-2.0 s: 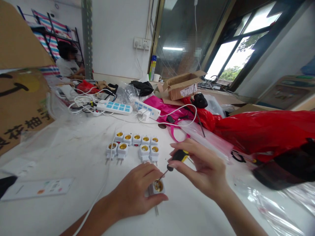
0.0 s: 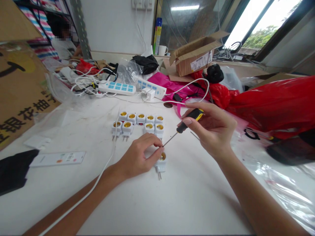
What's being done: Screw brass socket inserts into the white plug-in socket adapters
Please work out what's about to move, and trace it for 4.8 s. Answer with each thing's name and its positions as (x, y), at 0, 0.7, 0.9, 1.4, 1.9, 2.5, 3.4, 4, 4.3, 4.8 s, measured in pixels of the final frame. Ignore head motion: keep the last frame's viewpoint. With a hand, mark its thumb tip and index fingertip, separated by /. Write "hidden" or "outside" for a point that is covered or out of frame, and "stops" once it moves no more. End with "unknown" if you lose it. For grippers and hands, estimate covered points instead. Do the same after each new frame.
black and yellow screwdriver: (184, 125) (182, 124) (181, 123) (181, 125) (173, 133) (173, 132) (171, 134) (169, 134) (171, 135) (172, 135)
left hand: (161, 149)/(163, 151) (161, 148)/(163, 152) (161, 148)/(162, 151) (167, 166)/(166, 148) (163, 165)/(170, 150) (164, 164)/(173, 145) (163, 164)/(171, 148) (164, 165)/(171, 151) stops
right hand: (182, 119)/(186, 107) (184, 117)/(183, 103) (185, 117)/(183, 97) (182, 124)/(186, 102) (171, 139)/(172, 115) (170, 140)/(170, 116) (167, 142)/(166, 119) (172, 142)/(163, 119) (162, 148)/(166, 125) (166, 147)/(170, 123)

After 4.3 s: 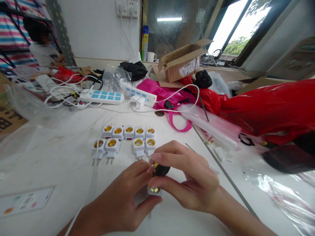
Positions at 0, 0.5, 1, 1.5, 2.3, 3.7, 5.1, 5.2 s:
black and yellow screwdriver: (160, 170) (161, 171) (160, 174) (158, 171) (160, 173) (159, 176) (165, 169) (166, 174)
right hand: (151, 187)/(151, 159) (155, 187)/(157, 159) (152, 191)/(157, 166) (155, 187)/(158, 165) (155, 183)/(158, 167) (157, 185)/(158, 173) (157, 183)/(163, 164) (155, 192)/(160, 172)

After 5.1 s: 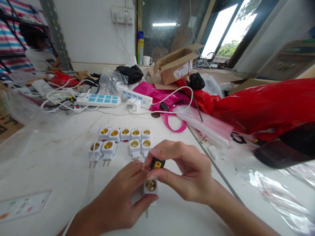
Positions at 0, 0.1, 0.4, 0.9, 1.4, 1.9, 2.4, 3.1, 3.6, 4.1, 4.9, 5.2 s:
black and yellow screwdriver: (156, 166) (157, 171) (150, 168) (153, 171) (153, 171) (157, 162) (154, 164) (156, 163) (155, 165) (162, 162) (159, 161) (158, 162)
left hand: (152, 194)/(159, 175) (154, 193)/(158, 177) (154, 191)/(158, 172) (156, 192)/(157, 180) (155, 192)/(159, 177) (154, 189)/(158, 176) stops
right hand: (149, 180)/(153, 160) (147, 188)/(150, 168) (158, 175)/(142, 159) (145, 185)/(150, 167) (145, 187)/(147, 164) (152, 171)/(160, 150) (163, 168)/(154, 151) (158, 167)/(154, 152) (151, 172)/(155, 159) (152, 170)/(167, 152) (148, 172)/(161, 152) (148, 173)/(159, 151)

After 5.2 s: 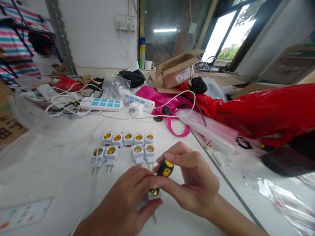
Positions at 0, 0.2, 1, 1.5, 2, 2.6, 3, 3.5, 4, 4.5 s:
black and yellow screwdriver: (164, 170) (165, 170) (161, 170) (184, 144) (168, 156) (167, 158) (171, 157) (175, 157) (175, 151) (174, 148)
white socket adapter with brass insert: (155, 193) (155, 193) (154, 192) (134, 163) (126, 156) (125, 152) stops
white socket adapter with brass insert: (111, 153) (111, 153) (111, 153) (111, 153) (111, 153) (110, 153) (110, 153) (112, 157) (111, 164) (139, 197)
left hand: (157, 197)/(163, 185) (156, 196)/(162, 185) (157, 196)/(163, 184) (133, 167)/(138, 154) (129, 160)/(132, 150) (128, 154)/(125, 147) (116, 157)/(116, 147) (109, 159)/(108, 162) (111, 168)/(113, 152) (138, 205)/(143, 185)
right hand: (153, 182)/(166, 160) (154, 180)/(168, 160) (154, 181)/(159, 164) (187, 121)/(180, 123) (161, 135)/(158, 139) (158, 135)/(156, 144) (164, 135)/(159, 141) (168, 136)/(164, 141) (170, 131)/(167, 135) (175, 129)/(172, 133)

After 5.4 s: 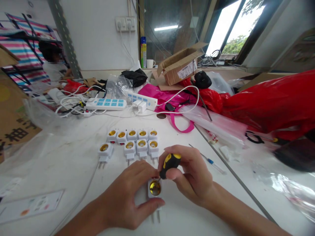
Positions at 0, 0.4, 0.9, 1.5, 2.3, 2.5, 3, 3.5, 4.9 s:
black and yellow screwdriver: (167, 167) (168, 166) (165, 169) (160, 166) (157, 166) (161, 168) (160, 170) (158, 163) (154, 162)
left hand: (159, 199)/(163, 179) (159, 199)/(165, 183) (162, 201)/(162, 188) (165, 201)/(163, 184) (163, 201)/(165, 176) (165, 204)/(165, 182) (162, 203)/(163, 185) (160, 202)/(162, 172) (157, 186)/(167, 173)
right hand: (166, 178)/(167, 151) (167, 181)/(168, 151) (164, 186)/(163, 155) (156, 176)/(155, 152) (161, 175)/(154, 150) (154, 178)/(158, 155) (157, 177)/(155, 157) (155, 173)/(155, 146) (145, 169)/(145, 154)

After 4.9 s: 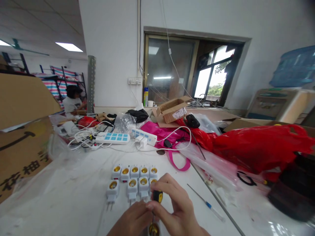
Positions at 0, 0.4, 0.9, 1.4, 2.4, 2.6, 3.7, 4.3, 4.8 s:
black and yellow screwdriver: (157, 197) (150, 194) (150, 198) (153, 196) (151, 194) (150, 191) (151, 193) (154, 194) (153, 198)
white socket adapter with brass insert: (154, 231) (150, 225) stops
left hand: (159, 234)/(167, 216) outside/(157, 208) outside/(156, 214) outside/(156, 217) outside/(157, 214) outside/(155, 214) outside/(155, 219) outside/(156, 216) outside/(156, 216)
right hand: (150, 204)/(150, 189) (149, 195)/(145, 185) (153, 198)/(146, 186) (152, 198)/(148, 182) (155, 195)/(150, 181) (158, 193)/(149, 178) (152, 195)/(150, 176) (154, 198)/(152, 178) (149, 200)/(148, 186)

